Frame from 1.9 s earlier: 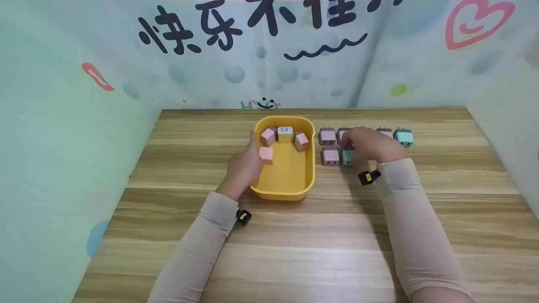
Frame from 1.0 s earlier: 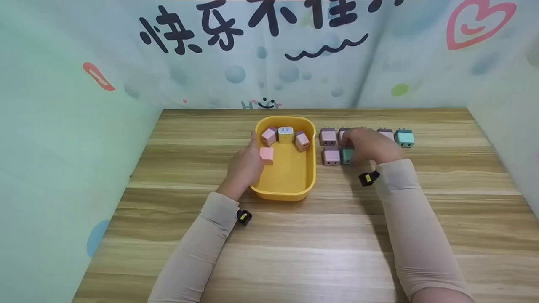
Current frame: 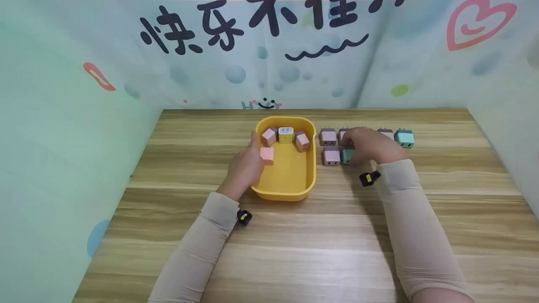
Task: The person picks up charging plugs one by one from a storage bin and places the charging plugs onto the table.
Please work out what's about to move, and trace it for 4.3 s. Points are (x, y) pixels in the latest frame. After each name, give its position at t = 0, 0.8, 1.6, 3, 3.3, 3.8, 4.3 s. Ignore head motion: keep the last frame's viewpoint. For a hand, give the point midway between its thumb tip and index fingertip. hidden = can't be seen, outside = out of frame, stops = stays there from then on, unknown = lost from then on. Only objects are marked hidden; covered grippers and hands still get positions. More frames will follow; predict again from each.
right hand: (345, 150) (347, 144) (344, 128) (310, 140) (296, 145) (297, 141) (302, 142)

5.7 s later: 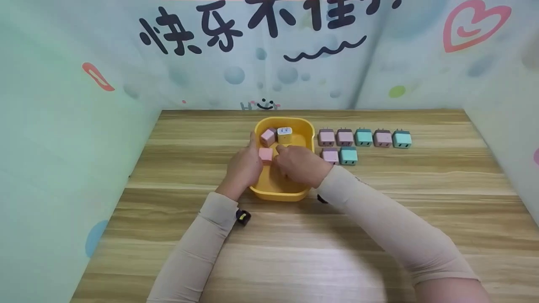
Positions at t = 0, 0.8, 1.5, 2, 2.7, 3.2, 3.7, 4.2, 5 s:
lilac-pink charging plug: hidden (282, 166) (296, 158) (312, 152) (345, 145) (370, 141) (374, 142) (371, 147) (368, 155)
right hand: (283, 161) (278, 157) (294, 152) (307, 147) (340, 140) (362, 137) (368, 138) (366, 141) (363, 146)

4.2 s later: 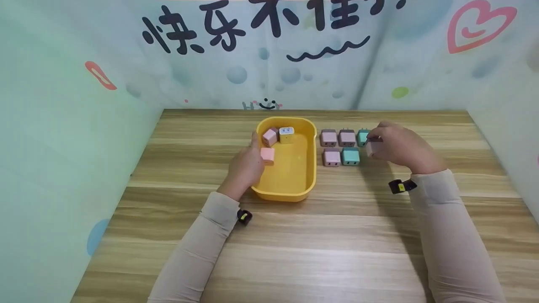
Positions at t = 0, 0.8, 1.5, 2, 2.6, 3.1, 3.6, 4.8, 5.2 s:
lilac-pink charging plug: (374, 148) (370, 156) stops
right hand: (369, 142) (365, 147) (364, 150) (364, 148) (363, 149) (364, 149) (365, 150) (348, 137) (339, 138)

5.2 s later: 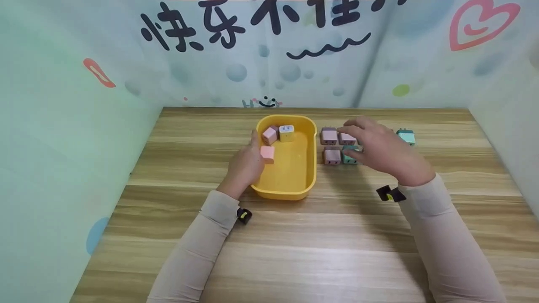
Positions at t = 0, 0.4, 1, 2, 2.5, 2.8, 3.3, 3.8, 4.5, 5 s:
salmon-pink charging plug: (268, 154) (268, 154) (268, 154) (268, 154) hidden hidden hidden hidden (281, 152) (299, 145)
right hand: (339, 137) (325, 144) (295, 149) (265, 148) (266, 148) (268, 148) (270, 159) (274, 160) (280, 147) (295, 142)

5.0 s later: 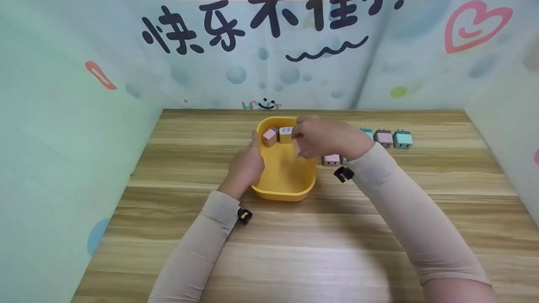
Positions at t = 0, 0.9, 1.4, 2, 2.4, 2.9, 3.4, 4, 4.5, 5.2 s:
salmon-pink charging plug: (298, 146) (342, 144) (366, 147) (389, 146) (393, 149) (389, 154) stops
right hand: (295, 143) (335, 142) (360, 145) (385, 143) (388, 146) (385, 149) (382, 152) stops

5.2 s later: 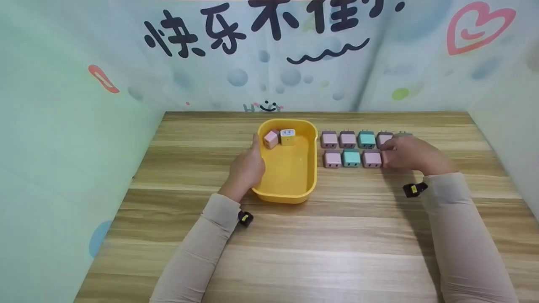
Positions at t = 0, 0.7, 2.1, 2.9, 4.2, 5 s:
right hand: (381, 152) (382, 152) (384, 149) (367, 149) (342, 138) (287, 122)

